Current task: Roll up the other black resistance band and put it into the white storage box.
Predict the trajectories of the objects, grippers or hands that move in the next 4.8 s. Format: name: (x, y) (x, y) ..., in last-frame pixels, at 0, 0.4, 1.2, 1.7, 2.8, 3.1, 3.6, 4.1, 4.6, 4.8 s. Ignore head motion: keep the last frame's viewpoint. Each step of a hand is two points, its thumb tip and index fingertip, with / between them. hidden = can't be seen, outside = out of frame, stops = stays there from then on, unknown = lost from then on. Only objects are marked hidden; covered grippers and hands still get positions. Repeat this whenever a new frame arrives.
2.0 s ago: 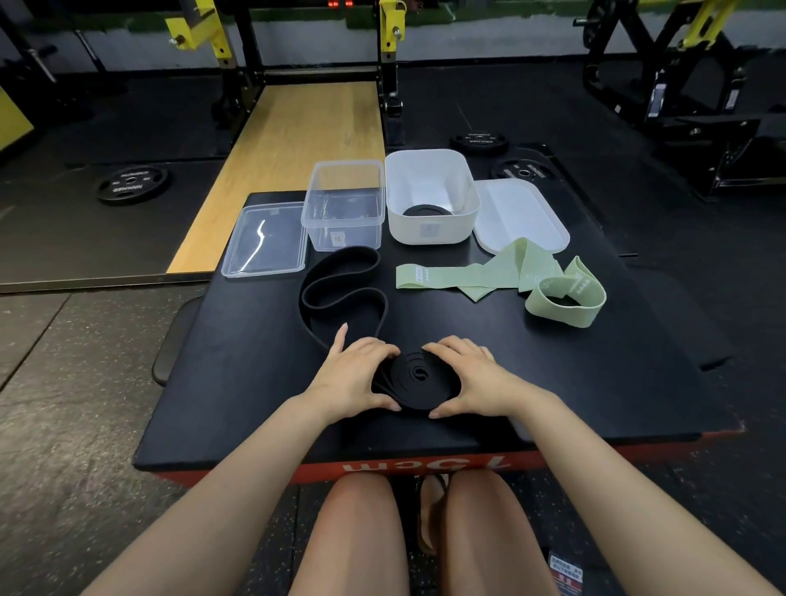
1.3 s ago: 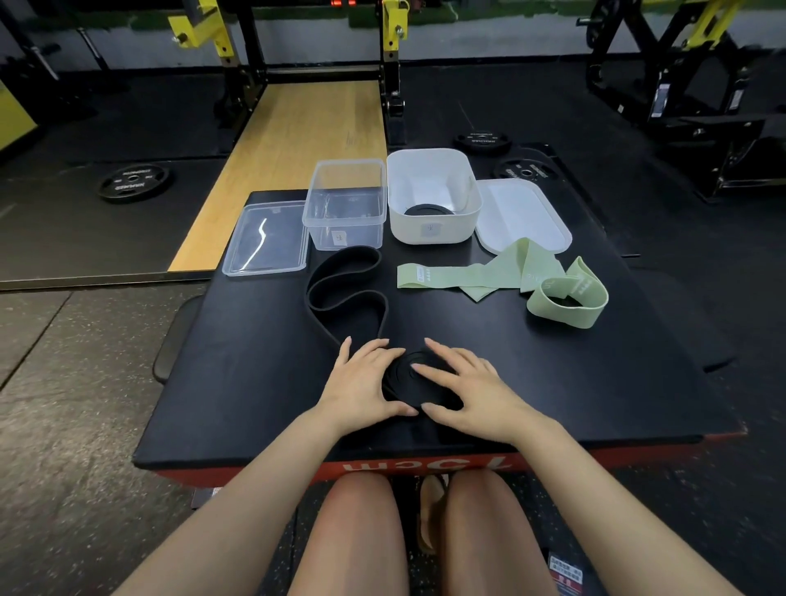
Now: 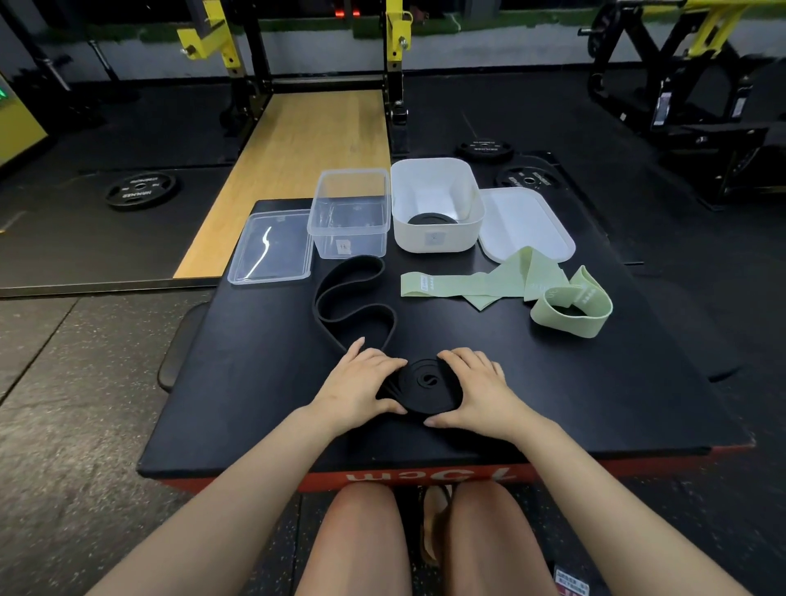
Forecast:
left hand: (409, 404)/(408, 350) (409, 408)/(415, 340) (427, 409)/(404, 352) (403, 400)/(402, 351) (402, 399)/(420, 348) (410, 397)/(418, 346) (403, 376)/(414, 343) (363, 395)/(367, 380) (366, 376)/(366, 359) (358, 381)/(357, 368)
right hand: (422, 420)/(435, 348) (434, 415)/(421, 345) (413, 423)/(439, 342) (413, 414)/(433, 343) (407, 416)/(457, 344) (405, 406)/(450, 341) (419, 412)/(440, 342) (427, 417)/(435, 342) stops

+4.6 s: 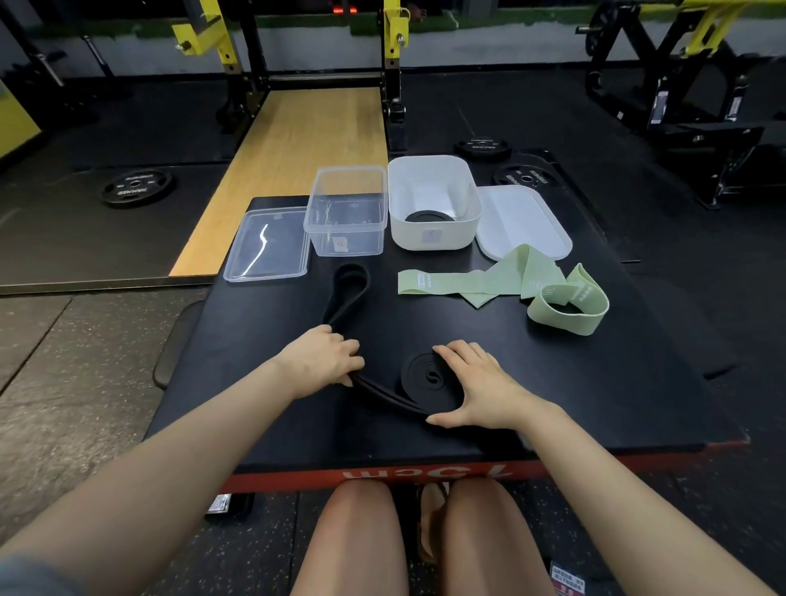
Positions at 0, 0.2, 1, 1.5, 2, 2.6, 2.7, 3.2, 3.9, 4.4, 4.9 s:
left hand: (362, 374)/(362, 356) (354, 379)/(354, 366) (424, 420)/(426, 341) (437, 409)/(407, 345) (417, 407)/(401, 344) (395, 401)/(398, 341) (398, 408)/(404, 335) (417, 412)/(404, 343) (408, 418)/(406, 337) (421, 420)/(407, 340) (434, 416)/(397, 342)
right hand: (424, 415)/(431, 340) (424, 417)/(431, 340) (431, 420)/(429, 343) (433, 408)/(444, 340) (407, 411)/(444, 340) (423, 416)/(427, 340) (425, 416)/(420, 339) (419, 418)/(428, 336) (414, 419)/(430, 338) (425, 419)/(420, 337) (414, 424)/(431, 341)

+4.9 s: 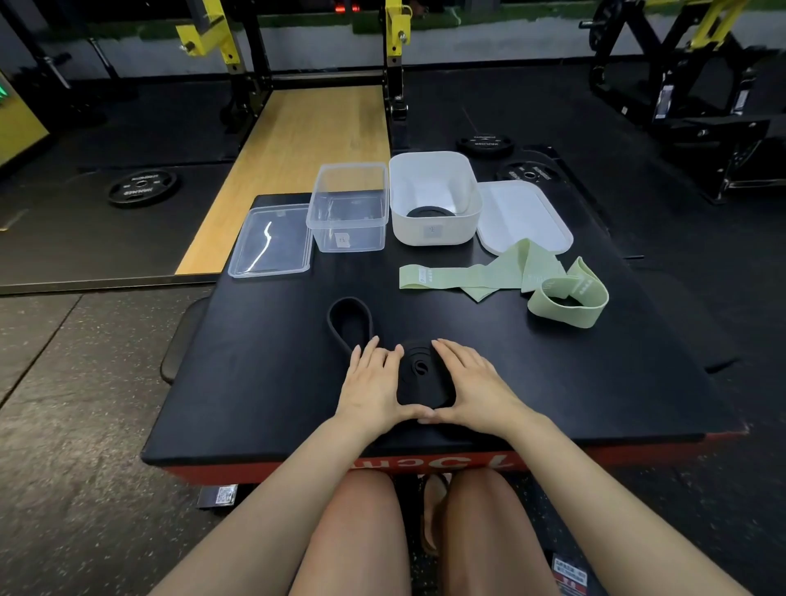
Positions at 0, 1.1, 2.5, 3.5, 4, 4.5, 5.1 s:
left hand: (435, 406)/(398, 335) (422, 407)/(404, 328) (423, 408)/(398, 333) (406, 410)/(397, 335) (403, 412)/(390, 342) (374, 387)/(354, 360) (368, 373)/(370, 366)
right hand: (415, 415)/(432, 333) (426, 408)/(438, 332) (418, 413)/(425, 332) (419, 412)/(434, 324) (396, 409)/(426, 330) (399, 409)/(424, 333) (408, 412)/(415, 334)

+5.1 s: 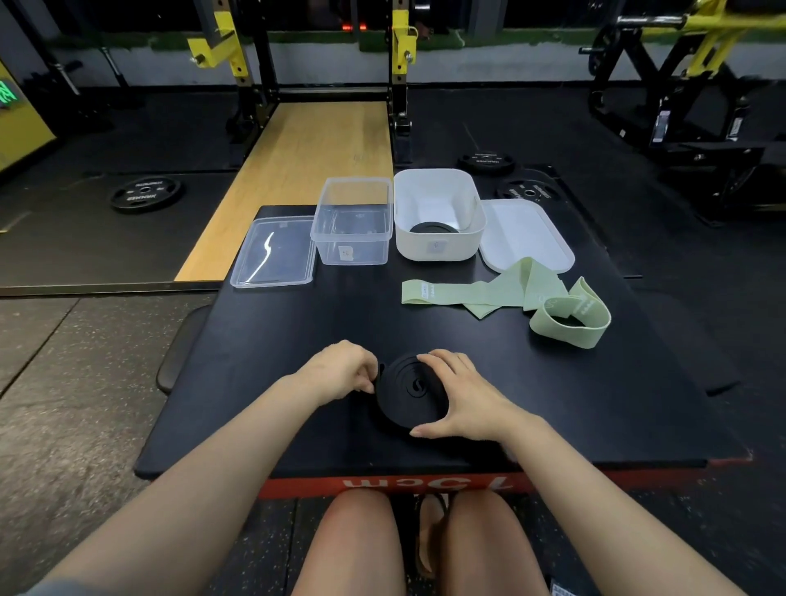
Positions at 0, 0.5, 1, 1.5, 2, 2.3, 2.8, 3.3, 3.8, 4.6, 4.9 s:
black resistance band: (411, 390) (411, 380) (410, 382) (417, 374) (418, 375) (419, 375) (427, 317) (436, 202) (434, 189) (432, 202) (432, 203)
left hand: (368, 389)/(371, 382) (370, 389)/(403, 348) (377, 396)/(397, 351) (396, 406)/(402, 344) (392, 404)/(404, 342) (394, 405)/(401, 343) (405, 346)/(408, 285) (422, 226)/(419, 185) (428, 208)/(420, 186) (425, 218)/(409, 210) (425, 216)/(410, 209)
right hand: (409, 431)/(417, 351) (420, 418)/(417, 329) (390, 419)/(443, 347) (417, 413)/(430, 335) (419, 412)/(440, 330) (414, 411)/(449, 343) (421, 354)/(444, 292) (442, 231)/(446, 197) (441, 210)/(442, 187) (437, 223)/(448, 207) (437, 223)/(449, 208)

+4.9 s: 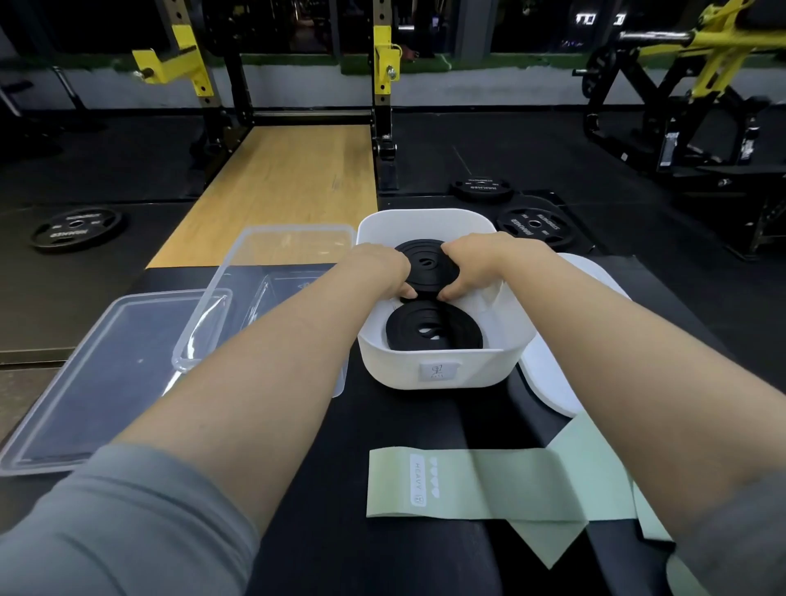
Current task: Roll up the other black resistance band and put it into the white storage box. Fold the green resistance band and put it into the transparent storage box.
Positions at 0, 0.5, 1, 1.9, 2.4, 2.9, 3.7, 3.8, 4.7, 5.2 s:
long green resistance band: (534, 483) (534, 483) (534, 483) (534, 483) (553, 480) (516, 473) (470, 565) (466, 578) outside outside
left hand: (413, 287)/(388, 273) (409, 292)/(389, 272) (400, 290)/(394, 262) (400, 369)/(408, 301) (395, 487)/(405, 432) (395, 498)/(395, 473) outside outside outside (341, 564)/(358, 545)
right hand: (434, 299)/(452, 272) (435, 298)/(458, 266) (444, 292)/(443, 267) (474, 389)/(467, 307) (440, 581)/(438, 479) (433, 584)/(435, 498) outside/(486, 586) outside/(469, 595) (440, 562)/(468, 551) outside

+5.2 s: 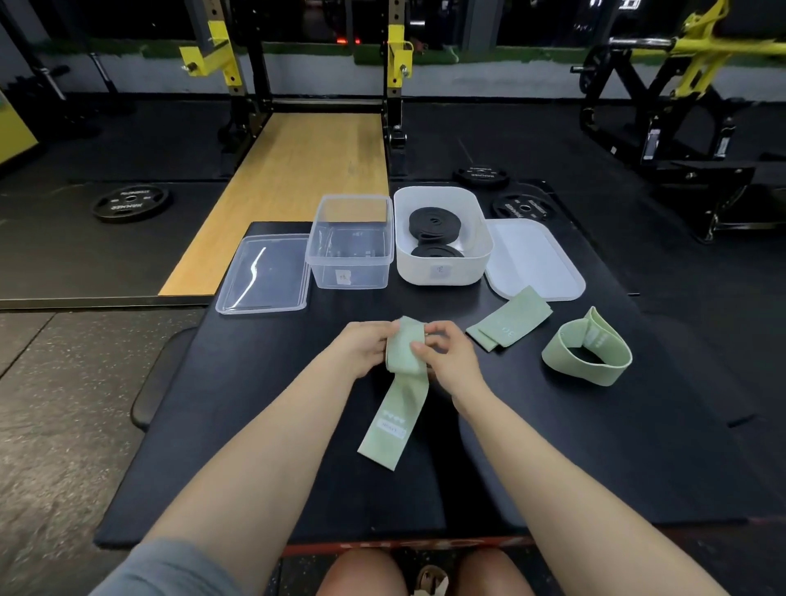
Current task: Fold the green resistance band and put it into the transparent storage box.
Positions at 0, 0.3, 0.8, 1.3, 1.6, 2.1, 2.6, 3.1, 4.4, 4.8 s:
left hand: (399, 326)/(403, 330) (393, 323)/(393, 309) (395, 329)/(385, 314) (398, 333)/(399, 324) (391, 350)/(389, 328) (394, 390)/(391, 356) (389, 411)/(391, 377) (392, 455)/(394, 447) (394, 450)/(396, 452) (393, 451)/(398, 456)
right hand: (413, 344)/(422, 334) (421, 311)/(413, 326) (417, 304)/(415, 303) (403, 337)/(403, 333) (409, 348)/(402, 339) (416, 401)/(409, 371) (407, 433)/(398, 400) (409, 459)/(406, 441) (421, 454)/(419, 457) (415, 468)/(416, 461)

